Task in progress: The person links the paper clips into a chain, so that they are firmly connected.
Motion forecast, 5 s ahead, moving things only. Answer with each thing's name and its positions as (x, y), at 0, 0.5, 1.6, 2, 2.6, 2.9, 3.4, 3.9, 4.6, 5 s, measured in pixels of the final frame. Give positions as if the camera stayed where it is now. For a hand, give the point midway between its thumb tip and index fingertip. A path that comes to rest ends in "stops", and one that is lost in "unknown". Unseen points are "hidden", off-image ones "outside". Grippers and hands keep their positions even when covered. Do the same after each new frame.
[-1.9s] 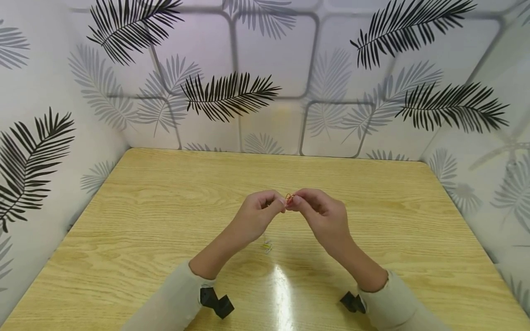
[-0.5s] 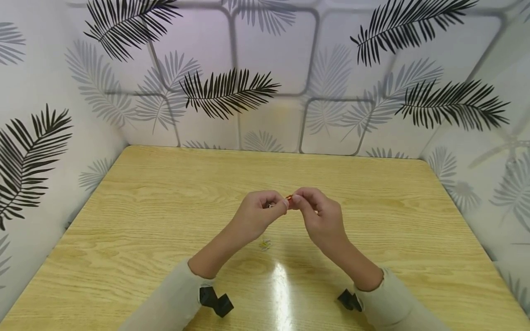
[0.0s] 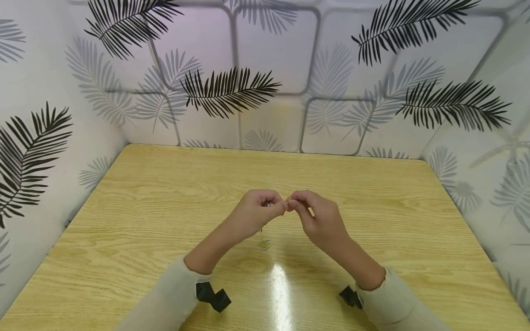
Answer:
colored paper clip chain: (263, 233) (260, 235) (260, 224) (273, 224) (261, 218) (244, 213) (225, 207) (221, 208) stops
red paper clip: (287, 204) (289, 207) (300, 190) (298, 195) (272, 179) (249, 163) (229, 157) (221, 161) (223, 163) (231, 168)
left hand: (285, 207) (281, 211) (282, 200) (293, 199) (272, 184) (253, 169) (235, 163) (226, 166) (228, 168) (234, 172)
right hand: (289, 201) (290, 203) (304, 187) (302, 191) (293, 193) (283, 204) (263, 225) (255, 230) (256, 233) (261, 227)

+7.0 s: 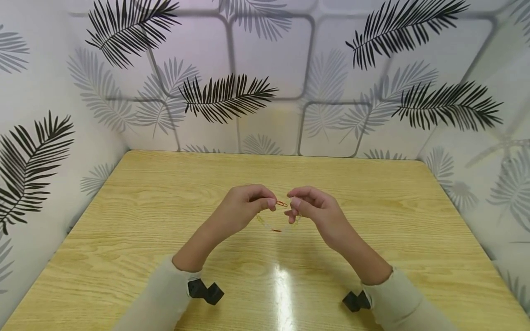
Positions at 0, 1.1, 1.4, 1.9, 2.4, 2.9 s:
colored paper clip chain: (276, 228) (279, 229) (283, 224) (286, 231) (282, 225) (287, 214)
red paper clip: (281, 203) (284, 204) (285, 205) (288, 208) (282, 196) (277, 192)
right hand: (290, 197) (291, 202) (291, 202) (293, 204) (295, 198) (301, 196)

